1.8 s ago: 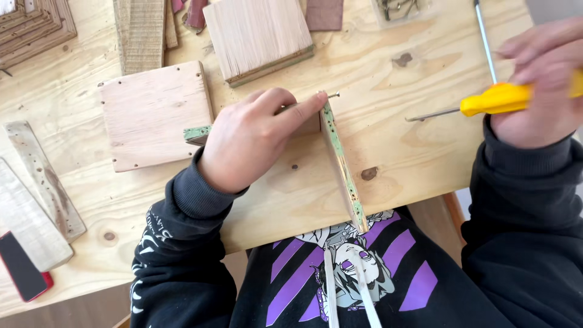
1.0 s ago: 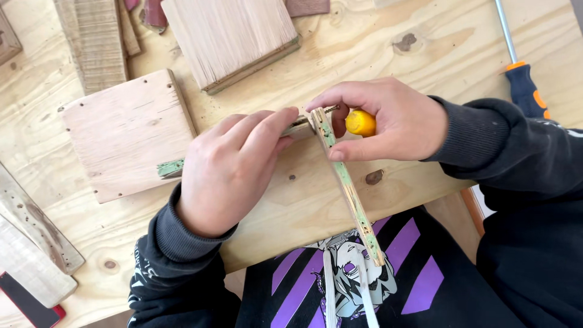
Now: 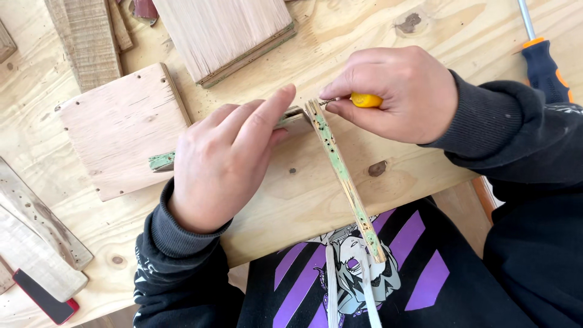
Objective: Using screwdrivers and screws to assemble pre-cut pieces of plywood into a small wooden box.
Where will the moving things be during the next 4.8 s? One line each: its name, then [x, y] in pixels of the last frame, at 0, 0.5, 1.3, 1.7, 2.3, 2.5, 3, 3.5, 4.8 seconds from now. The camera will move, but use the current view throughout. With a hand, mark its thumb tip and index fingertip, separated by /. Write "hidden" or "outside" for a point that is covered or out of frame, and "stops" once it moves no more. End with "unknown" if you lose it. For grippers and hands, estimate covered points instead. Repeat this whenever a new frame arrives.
yellow-handled screwdriver: [365, 100] [365, 99] [367, 100] [366, 104] [368, 107] [367, 106] [373, 101] [451, 68] [439, 59]
green-edged plywood panel: [228, 143] [236, 136] [226, 138] [229, 147] [233, 157] [235, 157] [236, 152] [230, 151] [235, 147]
left hand: [275, 118]/[283, 85] [279, 126]/[283, 106] [275, 115]/[286, 96] [270, 117]/[291, 99] [270, 129]/[285, 111] [261, 120]/[287, 77] [286, 128]/[309, 115] [265, 124]/[309, 113] [263, 112]/[305, 100]
right hand: [328, 104]/[324, 97] [332, 97]/[325, 93] [327, 102]/[321, 99] [327, 104]/[324, 102] [331, 110]/[332, 109] [334, 106]/[333, 109] [351, 91]/[340, 92] [494, 18]/[478, 26] [522, 10]/[484, 28]

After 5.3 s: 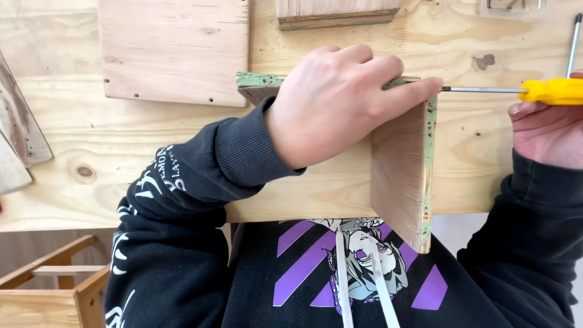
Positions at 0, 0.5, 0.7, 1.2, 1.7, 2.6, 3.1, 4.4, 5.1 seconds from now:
yellow-handled screwdriver: [533, 91] [473, 129] [468, 127] [518, 102] [509, 96] [508, 93] [509, 86] [504, 82] [500, 90]
green-edged plywood panel: [328, 91] [333, 90] [345, 86] [373, 83] [369, 79] [365, 82] [363, 81] [353, 79] [352, 77]
green-edged plywood panel: [405, 169] [415, 169] [426, 170] [431, 165] [431, 165] [431, 168] [435, 167] [426, 165] [426, 164]
small metal screw: [454, 89] [449, 89] [454, 86] [455, 85] [398, 83] [395, 80] [392, 80] stops
left hand: [380, 75]/[432, 80] [384, 87]/[440, 85] [399, 79]/[442, 81] [400, 65]/[445, 75] [388, 63]/[446, 73] [389, 66]/[446, 73] [383, 65]/[446, 73] [388, 76]/[443, 46] [387, 72]/[440, 55]
right hand: outside/[574, 77] [565, 86]/[555, 87] [549, 89]/[533, 81] outside/[577, 91] outside/[568, 86] outside/[566, 71] [573, 89]/[553, 73] outside/[556, 72] outside/[549, 73]

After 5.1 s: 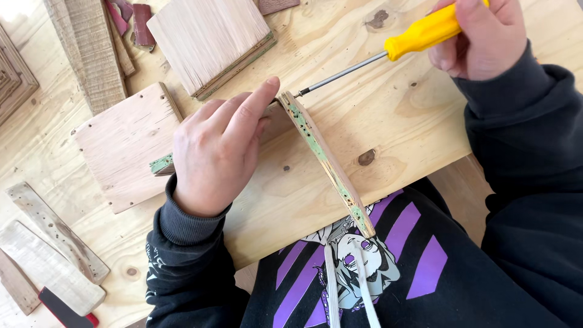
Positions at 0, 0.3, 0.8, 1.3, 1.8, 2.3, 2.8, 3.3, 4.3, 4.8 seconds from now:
yellow-handled screwdriver: [395, 47] [392, 45] [393, 45] [398, 46] [395, 50] [391, 57] [377, 74] [388, 84] [396, 77] [389, 74]
green-edged plywood panel: [217, 138] [216, 138] [215, 139] [216, 139] [214, 146] [219, 159] [198, 147] [208, 147] [208, 146] [213, 144]
green-edged plywood panel: [328, 164] [327, 164] [327, 165] [328, 164] [328, 171] [330, 196] [311, 172] [318, 175] stops
small metal screw: [297, 95] [297, 96] [299, 95] [300, 92] [301, 96] [313, 119] [281, 105] [291, 107] [300, 103] [303, 100]
left hand: [252, 112]/[270, 83] [251, 111]/[270, 86] [252, 109]/[270, 85] [252, 115]/[265, 79] [253, 113]/[269, 85] [270, 131]/[287, 106] [253, 125]/[236, 112] [267, 129]/[229, 135] [272, 126]/[233, 133] [270, 127]/[238, 132]
right hand: outside/[428, 8] [457, 2]/[426, 12] outside/[433, 14] [450, 20]/[430, 12] [461, 10]/[443, 11] [448, 0]/[425, 21] [430, 60]/[427, 35] [395, 70]/[392, 55] [402, 101]/[407, 75] [384, 90]/[395, 71]

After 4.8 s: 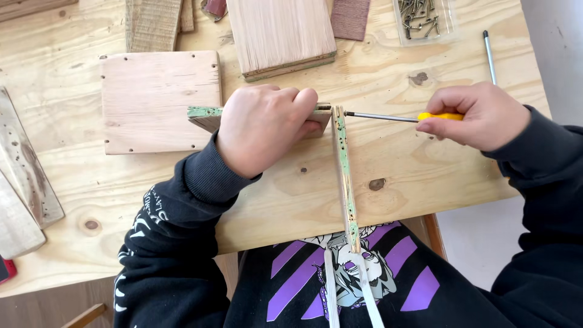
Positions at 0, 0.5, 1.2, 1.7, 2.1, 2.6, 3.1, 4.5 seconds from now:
yellow-handled screwdriver: [426, 118] [428, 113] [423, 135] [402, 149] [406, 135] [424, 128] [432, 112] [427, 113]
green-edged plywood panel: [345, 179] [344, 177] [342, 177] [327, 178] [330, 173] stops
right hand: [419, 128]/[431, 117] [414, 115]/[423, 89] [414, 146]/[410, 133] [391, 167]/[391, 148] [395, 147]/[401, 125] [410, 135]/[419, 113] [416, 117]/[432, 92] [470, 108]/[463, 98]

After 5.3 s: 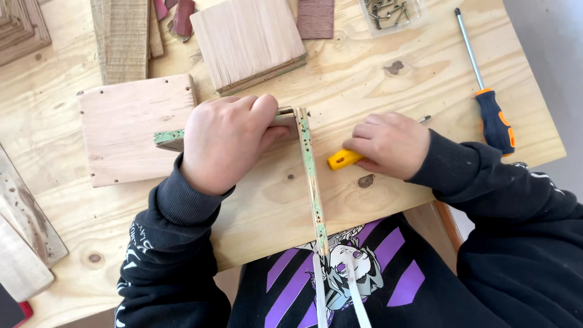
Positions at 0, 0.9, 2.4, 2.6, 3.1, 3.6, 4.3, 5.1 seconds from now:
yellow-handled screwdriver: [353, 154] [408, 81] [389, 96] [391, 97] [390, 100] [399, 86] [339, 108] [339, 108]
green-edged plywood panel: [312, 181] [310, 180] [309, 183] [310, 186] [306, 187] [303, 182] [299, 179] [316, 170]
left hand: [286, 129]/[257, 123] [282, 126]/[252, 123] [283, 129]/[252, 123] [283, 129]/[252, 125] [283, 133]/[253, 124] [278, 129]/[249, 123] [244, 116]/[244, 129] [261, 128]/[244, 118]
right hand: [355, 164]/[351, 146] [442, 70]/[457, 53] [427, 85]/[425, 79] [423, 91]/[425, 74] [419, 102]/[421, 77] [439, 72]/[431, 79] [376, 119]/[377, 76] [382, 24]/[385, 23]

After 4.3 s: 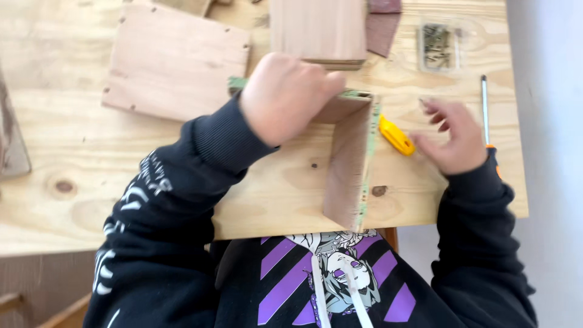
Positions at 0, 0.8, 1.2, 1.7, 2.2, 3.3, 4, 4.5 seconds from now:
yellow-handled screwdriver: [386, 128] [386, 128] [386, 128] [386, 128] [386, 128] [386, 128] [396, 115] [408, 115]
green-edged plywood panel: [301, 97] [306, 95] [315, 89] [312, 90] [308, 93] [313, 96] [311, 93] [308, 92]
green-edged plywood panel: [352, 162] [361, 161] [359, 157] [359, 159] [366, 160] [368, 169] [367, 166] [362, 171]
left hand: [322, 88]/[318, 99] [326, 105]/[320, 90] [329, 104]/[327, 88] [329, 99]/[323, 86] [329, 101]/[323, 87] [329, 107]/[328, 89] [328, 106]/[326, 91] [326, 108]/[320, 93]
right hand: [411, 136]/[426, 100] [436, 62]/[437, 62] [398, 106]/[403, 114] [378, 108]/[375, 96] [371, 114]/[363, 111] [378, 121]/[374, 123] [388, 119]/[402, 96] [420, 139]/[422, 123]

